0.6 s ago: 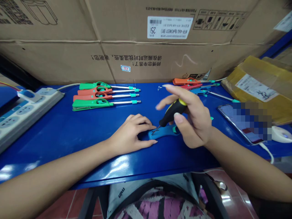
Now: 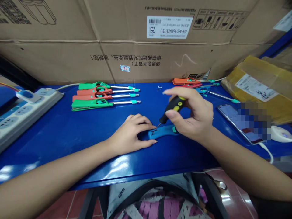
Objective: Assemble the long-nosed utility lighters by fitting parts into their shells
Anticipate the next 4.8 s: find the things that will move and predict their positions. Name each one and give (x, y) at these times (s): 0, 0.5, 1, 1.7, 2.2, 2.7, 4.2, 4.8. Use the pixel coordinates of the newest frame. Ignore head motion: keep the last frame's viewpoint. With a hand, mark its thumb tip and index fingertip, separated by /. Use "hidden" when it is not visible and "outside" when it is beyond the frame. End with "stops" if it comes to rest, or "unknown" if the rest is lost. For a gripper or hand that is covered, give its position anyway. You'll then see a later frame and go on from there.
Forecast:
black and yellow screwdriver: (171, 110) (171, 107) (170, 113) (170, 114) (166, 111) (173, 111) (165, 112) (161, 112)
right hand: (164, 115)/(164, 95) (167, 113)/(168, 84) (167, 120)/(167, 97) (164, 126)/(166, 102) (169, 113)/(161, 81) (167, 118)/(166, 93) (174, 112)/(161, 87) (167, 119)/(156, 91)

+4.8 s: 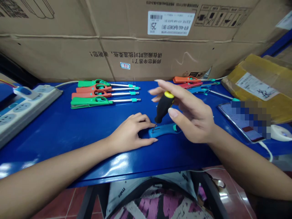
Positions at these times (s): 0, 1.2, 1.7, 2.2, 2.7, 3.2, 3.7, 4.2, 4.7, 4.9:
black and yellow screwdriver: (163, 108) (163, 111) (167, 112) (163, 109) (162, 110) (162, 113) (164, 112) (162, 115) (160, 114) (165, 114)
right hand: (168, 116)/(157, 87) (167, 119)/(158, 91) (163, 124)/(159, 92) (168, 115)/(158, 91) (170, 116)/(157, 91) (163, 123)/(157, 100) (160, 123)/(163, 102) (162, 127)/(159, 107) (167, 121)/(157, 106) (159, 127)/(167, 104)

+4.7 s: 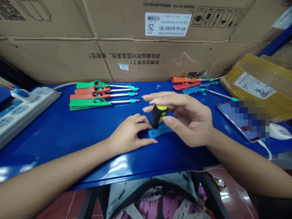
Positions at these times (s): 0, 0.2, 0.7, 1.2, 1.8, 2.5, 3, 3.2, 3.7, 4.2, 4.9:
black and yellow screwdriver: (158, 116) (163, 115) (162, 114) (158, 115) (161, 115) (160, 114) (159, 115) (161, 114) (171, 84) (162, 99) (162, 99)
blue long-nosed lighter: (162, 130) (160, 132) (162, 131) (162, 130) (161, 132) (164, 131) (163, 131) (163, 130) (146, 131) (141, 124) (144, 117)
left hand: (157, 143)/(155, 131) (157, 143)/(155, 130) (157, 143)/(155, 129) (157, 143)/(155, 130) (157, 143)/(155, 129) (157, 140)/(155, 130) (157, 139)/(155, 130) (156, 137)/(155, 129) (134, 139)/(137, 121) (132, 128)/(133, 122) (139, 120)/(132, 129)
right hand: (164, 122)/(155, 108) (157, 128)/(164, 106) (159, 125)/(159, 106) (163, 122)/(154, 106) (162, 125)/(165, 104) (160, 122)/(154, 105) (158, 124)/(151, 104) (161, 122)/(158, 103) (176, 86)/(178, 79) (175, 95)/(172, 94) (166, 117)/(163, 114)

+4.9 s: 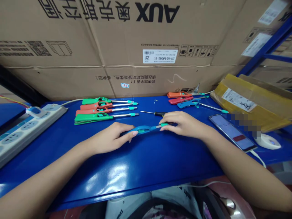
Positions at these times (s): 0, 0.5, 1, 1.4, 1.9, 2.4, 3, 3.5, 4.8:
blue long-nosed lighter: (143, 130) (144, 129) (142, 130) (143, 131) (146, 129) (148, 129) (175, 94) (188, 87) (183, 109)
blue lighter shell half (cover): (187, 104) (187, 104) (187, 104) (187, 104) (187, 104) (187, 104) hidden hidden (143, 134)
left hand: (138, 133)/(132, 141) (140, 135)/(136, 142) (140, 133)/(133, 144) (142, 135)/(134, 145) (143, 137)/(146, 129) (145, 134)/(145, 130) (178, 120)/(178, 111) unknown
right hand: (162, 129)/(160, 127) (160, 129)/(157, 128) (159, 130)/(155, 129) (160, 130)/(156, 130) (161, 127)/(161, 128) (152, 136)/(148, 125) (181, 100)/(175, 91) (189, 95)/(186, 83) (181, 111)/(179, 107)

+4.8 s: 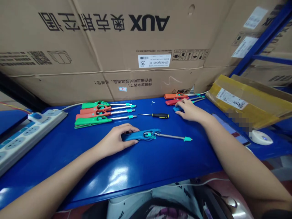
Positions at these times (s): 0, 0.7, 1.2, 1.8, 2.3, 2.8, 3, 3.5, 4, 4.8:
blue lighter shell half (cover): (140, 134) (135, 128) (138, 128) (139, 126) (139, 126) (139, 126) (139, 126) (142, 127) (141, 131) (142, 132)
blue lighter shell half (base): (141, 138) (141, 139) (141, 139) (141, 137) (142, 133) (142, 139) (141, 138) (151, 116) (150, 118) (150, 118)
lighter fuel tank with wires and metal nozzle: (157, 135) (151, 131) (151, 134) (151, 133) (147, 129) (147, 133) (147, 133) (149, 135) stops
small teal plastic trigger: hidden (150, 133) (150, 135) (151, 134) (154, 144) stops
left hand: (138, 140)/(140, 132) (134, 131)/(137, 126) (130, 125)/(132, 124) (137, 140)/(138, 127) (134, 135)/(138, 132) (136, 147)/(140, 141) (133, 134)/(137, 130) (135, 134)/(138, 126) (138, 143)/(142, 130) (138, 145)/(140, 141)
right hand: (177, 111)/(176, 107) (163, 131)/(159, 127) (159, 135)/(158, 131) (161, 135)/(158, 132) (156, 131)/(157, 133) (158, 141)/(157, 138) (158, 136)/(156, 136) (161, 117)/(161, 115) (159, 145)/(157, 139) (159, 128)/(157, 131)

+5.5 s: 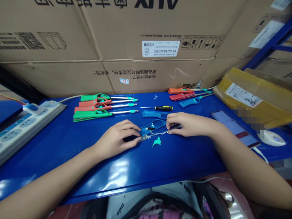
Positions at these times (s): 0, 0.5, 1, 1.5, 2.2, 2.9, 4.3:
lighter fuel tank with wires and metal nozzle: (153, 134) (152, 132) (152, 130) (152, 125) (151, 129) (149, 130) (151, 132)
left hand: (140, 139)/(142, 138) (140, 139)/(142, 137) (140, 137)/(143, 134) (140, 133)/(144, 127) (141, 134)/(146, 129) (141, 133)/(146, 129) (140, 138)/(149, 135)
right hand: (170, 133)/(170, 132) (167, 124)/(167, 128) (165, 122)/(164, 121) (167, 121)/(167, 122) (154, 133)/(151, 128) (152, 130)/(151, 132) (154, 130)/(155, 131)

